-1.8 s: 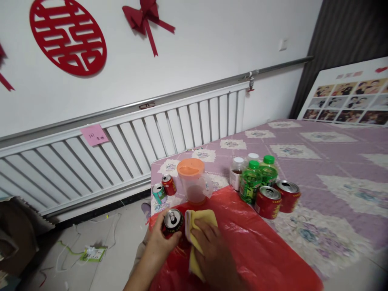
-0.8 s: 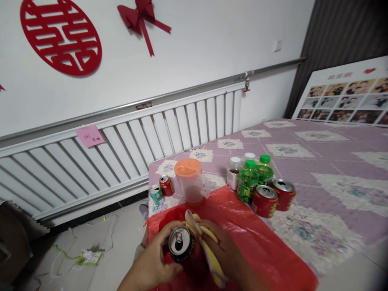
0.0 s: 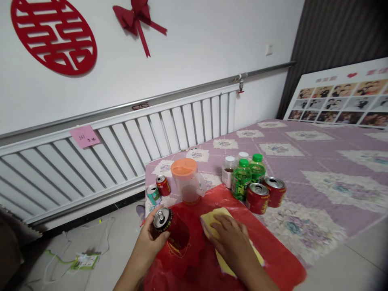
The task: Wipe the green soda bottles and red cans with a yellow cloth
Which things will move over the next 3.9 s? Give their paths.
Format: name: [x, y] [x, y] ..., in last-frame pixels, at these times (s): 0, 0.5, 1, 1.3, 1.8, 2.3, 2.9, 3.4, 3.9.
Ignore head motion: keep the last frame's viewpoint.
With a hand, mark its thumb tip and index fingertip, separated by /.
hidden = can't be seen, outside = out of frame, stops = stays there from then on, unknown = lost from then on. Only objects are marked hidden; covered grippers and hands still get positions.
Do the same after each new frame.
wide red can with black rim: [171, 228] [180, 229] [195, 226] [223, 218] [296, 219] [321, 221] [310, 209] [303, 208] [304, 208]
yellow cloth: [229, 239] [248, 247] [248, 247] [248, 247] [235, 240] stops
left hand: [169, 229]/[161, 207] [184, 234]/[175, 213] [199, 231]/[189, 210] [215, 218]/[206, 201] [253, 251]/[250, 231] [257, 259]/[253, 240] [259, 264]/[252, 243] stops
right hand: [214, 233]/[209, 225] [188, 254]/[190, 221] [199, 241]/[202, 214] [215, 228]/[225, 205] [278, 222]/[301, 213] [299, 222]/[319, 221] [293, 213]/[306, 210] [291, 213]/[307, 204] [291, 214]/[303, 205]

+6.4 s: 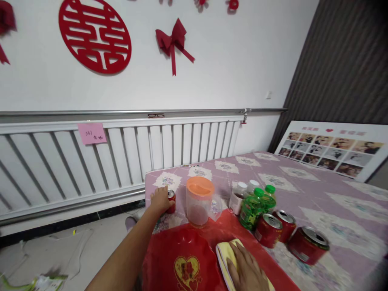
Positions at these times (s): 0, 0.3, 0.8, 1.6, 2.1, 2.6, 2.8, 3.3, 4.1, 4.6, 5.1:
yellow cloth: [236, 264] [241, 270] [252, 283] outside outside outside outside outside outside outside [241, 287]
slim red can: [170, 202] [170, 203] [171, 196] [186, 254] [186, 253] [181, 251] [180, 250] [180, 253] [180, 253] [182, 252] [185, 252]
left hand: [172, 202]/[168, 189] [172, 202]/[170, 193] [171, 197]/[168, 181] [183, 267]/[188, 233] [186, 264]/[187, 231] [182, 264]/[182, 231] [181, 262]/[179, 230] [179, 265]/[181, 233] [181, 265]/[181, 234] stops
right hand: [231, 258]/[231, 244] [232, 259]/[231, 245] [232, 260]/[231, 245] [226, 263]/[229, 243] [231, 275]/[224, 247] [242, 272]/[230, 248] [248, 265]/[237, 243] [205, 263]/[198, 243] [209, 262]/[203, 238] [232, 244]/[234, 228] [213, 198]/[213, 195]

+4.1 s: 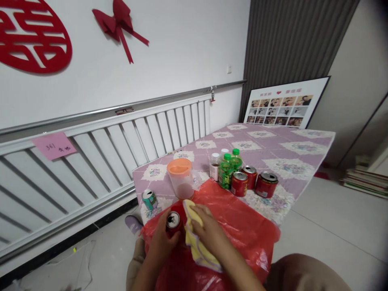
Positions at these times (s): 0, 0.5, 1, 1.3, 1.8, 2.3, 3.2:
yellow cloth: [199, 238] [224, 225] stops
left hand: [175, 232]/[171, 210] [177, 231]/[172, 211] [177, 232]/[173, 209] [179, 229]/[173, 211] [174, 232]/[170, 205] [173, 233]/[169, 214] [169, 239]/[167, 213]
right hand: [195, 220]/[188, 205] [212, 201]/[213, 190] [193, 172]/[194, 170] [196, 180]/[203, 173] [181, 221]/[183, 207] [174, 231]/[174, 210] [173, 234]/[172, 199]

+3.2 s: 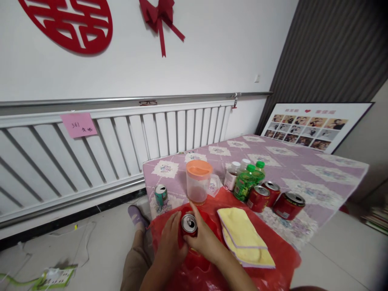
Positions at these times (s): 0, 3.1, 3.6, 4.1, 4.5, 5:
clear pitcher with orange lid: [198, 181] hidden [221, 213] [218, 211] stops
left hand: [181, 241]/[180, 214] [192, 237]/[185, 212] stops

